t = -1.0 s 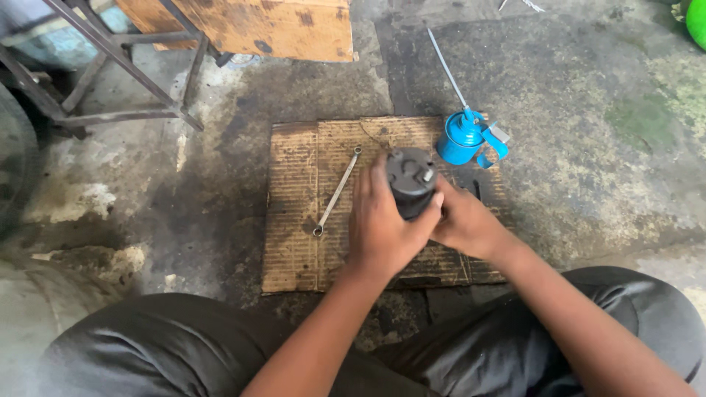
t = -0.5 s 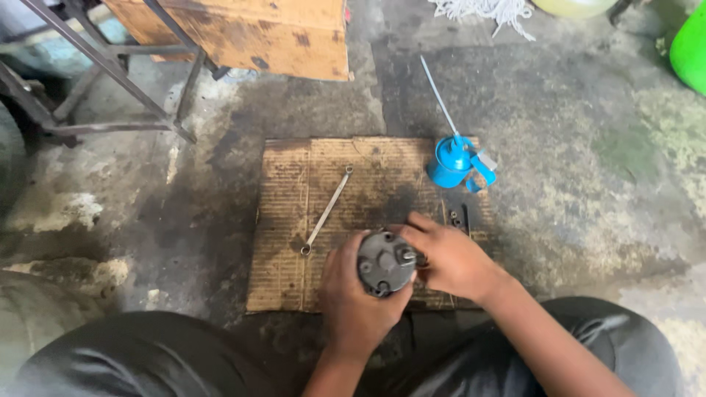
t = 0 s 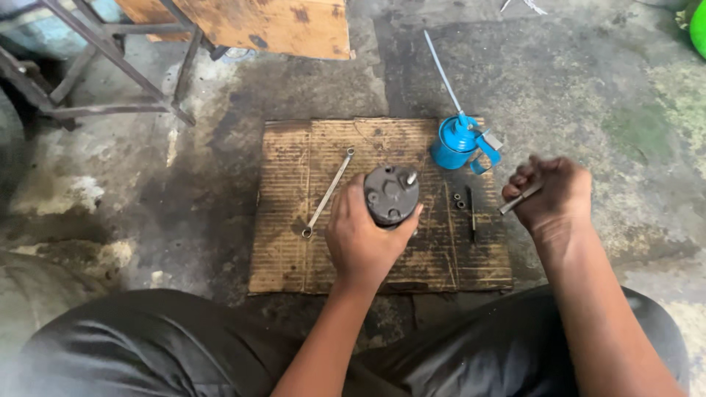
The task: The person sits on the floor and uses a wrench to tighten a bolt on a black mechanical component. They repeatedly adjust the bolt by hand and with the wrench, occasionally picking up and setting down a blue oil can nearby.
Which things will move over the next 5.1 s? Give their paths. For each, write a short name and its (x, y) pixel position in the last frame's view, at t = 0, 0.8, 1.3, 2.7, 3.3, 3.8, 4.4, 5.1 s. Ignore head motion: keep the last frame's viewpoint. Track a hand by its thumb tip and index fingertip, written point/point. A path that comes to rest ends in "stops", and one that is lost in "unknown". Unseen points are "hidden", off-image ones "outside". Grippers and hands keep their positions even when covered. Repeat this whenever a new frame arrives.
black cylindrical motor component: (392, 196) (387, 189) (394, 180) (403, 189) (398, 186) (398, 187) (401, 187) (440, 202)
silver deep socket: (521, 198) (516, 191) (455, 193) (428, 180) (420, 181) (423, 183) (426, 186) (449, 204)
left hand: (416, 207)/(367, 178) (416, 202)/(363, 170) (424, 194)/(370, 156) (425, 206)/(377, 158) (425, 203)/(371, 156) (420, 205)/(374, 157) (423, 206)/(380, 144) (462, 216)/(449, 169)
right hand: (543, 163)/(536, 159) (530, 168)/(529, 147) (473, 169)/(471, 151) (414, 178)/(427, 170) (427, 176)/(423, 159) (408, 180)/(436, 170) (411, 186)/(436, 179) (476, 175)/(478, 193)

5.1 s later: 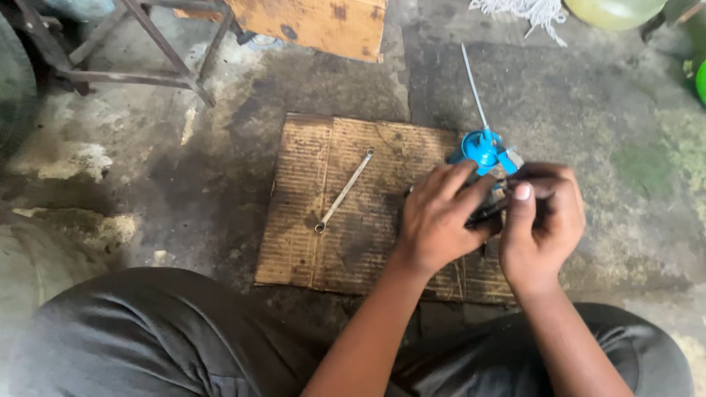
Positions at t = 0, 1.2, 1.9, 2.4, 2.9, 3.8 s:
black cylindrical motor component: (477, 205) (455, 196) (495, 211) stops
silver deep socket: (493, 207) (472, 201) (513, 215) (508, 213) (503, 212) (507, 217)
silver double ring wrench: (345, 191) (441, 128) (603, 293) (613, 298) (612, 294) (605, 276)
left hand: (496, 222)/(493, 173) (472, 205)/(456, 161) (502, 225)/(495, 175) (498, 222)/(490, 174) (497, 221)/(489, 173) (510, 225)/(489, 182)
right hand: (529, 182)/(524, 200) (458, 149)/(458, 152) (602, 272)/(590, 303) (607, 273)/(606, 311) (601, 266)/(596, 297) (524, 189)/(534, 228)

